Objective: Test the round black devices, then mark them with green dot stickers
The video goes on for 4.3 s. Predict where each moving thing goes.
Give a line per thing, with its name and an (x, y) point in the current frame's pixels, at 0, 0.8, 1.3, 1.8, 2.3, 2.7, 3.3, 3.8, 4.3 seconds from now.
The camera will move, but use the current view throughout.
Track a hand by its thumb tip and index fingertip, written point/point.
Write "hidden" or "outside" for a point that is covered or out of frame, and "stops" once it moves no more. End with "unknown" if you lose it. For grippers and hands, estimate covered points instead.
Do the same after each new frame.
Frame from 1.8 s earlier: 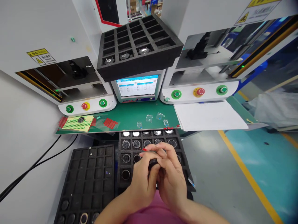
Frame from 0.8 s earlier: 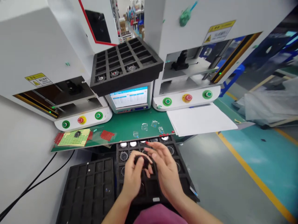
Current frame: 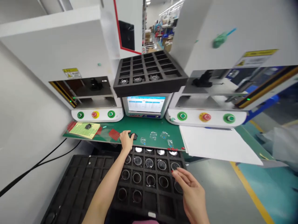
round black device: (50, 217) outside (51, 214) (100, 172) (152, 182) (157, 174) (138, 161) (136, 164) (145, 175)
clear protective film: hidden hidden hidden hidden (153, 194) (159, 184) (144, 128) (144, 132) (144, 132)
left hand: (133, 132)/(130, 131) (54, 220)/(49, 220) (57, 206)/(55, 206) (105, 173)/(112, 169) (147, 190)/(156, 177) (147, 174)/(156, 165) (130, 167)/(136, 157) (138, 180)/(136, 157) (147, 191)/(143, 165)
right hand: (172, 171)/(175, 168) (155, 181)/(160, 175) (152, 175)/(158, 170) (150, 171)/(157, 165) (158, 188)/(166, 171) (168, 198)/(183, 188) (140, 124)/(141, 123) (149, 133)/(153, 132) (150, 178)/(159, 170)

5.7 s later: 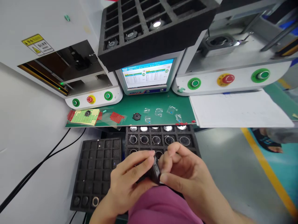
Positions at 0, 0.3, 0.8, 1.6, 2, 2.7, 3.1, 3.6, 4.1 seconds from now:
round black device: (156, 170) (153, 175) (145, 157) (160, 170) (164, 170) (163, 179) (161, 178) (158, 168) (183, 128)
small red sticker: hidden (157, 180) (143, 153) hidden hidden hidden hidden hidden hidden
left hand: (154, 180)/(154, 160) (159, 192)/(154, 160) (144, 157)/(156, 157) (169, 173)/(173, 164) (172, 176)/(177, 165) (156, 157)/(172, 179) (158, 158)/(169, 179) (154, 153)/(163, 173) (138, 119)/(138, 112)
right hand: (157, 177)/(170, 161) (155, 187)/(150, 149) (167, 158)/(156, 149) (164, 165)/(154, 159) (169, 159)/(158, 160) (167, 196)/(183, 161) (166, 193)/(179, 160) (159, 182)/(170, 160) (185, 134)/(197, 123)

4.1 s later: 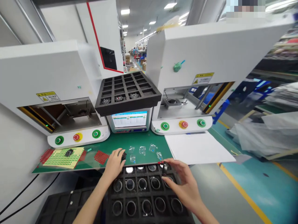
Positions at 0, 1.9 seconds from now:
round black device: (164, 169) (166, 149)

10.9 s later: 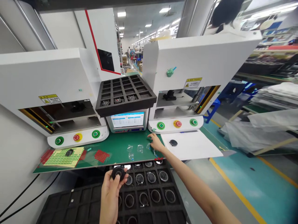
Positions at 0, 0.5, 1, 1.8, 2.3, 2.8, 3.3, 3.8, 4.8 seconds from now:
round black device: (118, 174) (123, 177) (135, 181) (134, 195) (139, 203) (144, 212) (149, 221) stops
round black device: (173, 142) (173, 142) (173, 142) (173, 142) (173, 142) (170, 142) (151, 181) (151, 190) (152, 191)
clear protective film: (149, 146) (154, 155) (139, 184) hidden hidden hidden hidden hidden hidden
left hand: (121, 172)/(120, 171) (127, 170)/(127, 170) (129, 172)/(139, 169) (136, 199)/(136, 198) outside/(152, 221) unknown
right hand: (145, 137)/(146, 135) (150, 159)/(152, 153) (143, 177)/(147, 172) (169, 174)/(174, 171) (181, 147)/(182, 144) (169, 137)/(169, 131) (163, 189)/(173, 165) (166, 185)/(179, 171) (166, 191)/(171, 179)

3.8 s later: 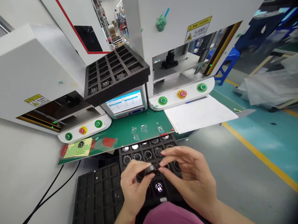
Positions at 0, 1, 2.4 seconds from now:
round black device: (152, 169) (153, 169) (135, 160)
clear protective film: (134, 130) (134, 130) (140, 167)
left hand: (152, 171)/(152, 167) (151, 170)/(151, 166) (124, 160)/(136, 156)
right hand: (162, 165)/(174, 150) (164, 170)/(166, 160) (137, 160)/(142, 145)

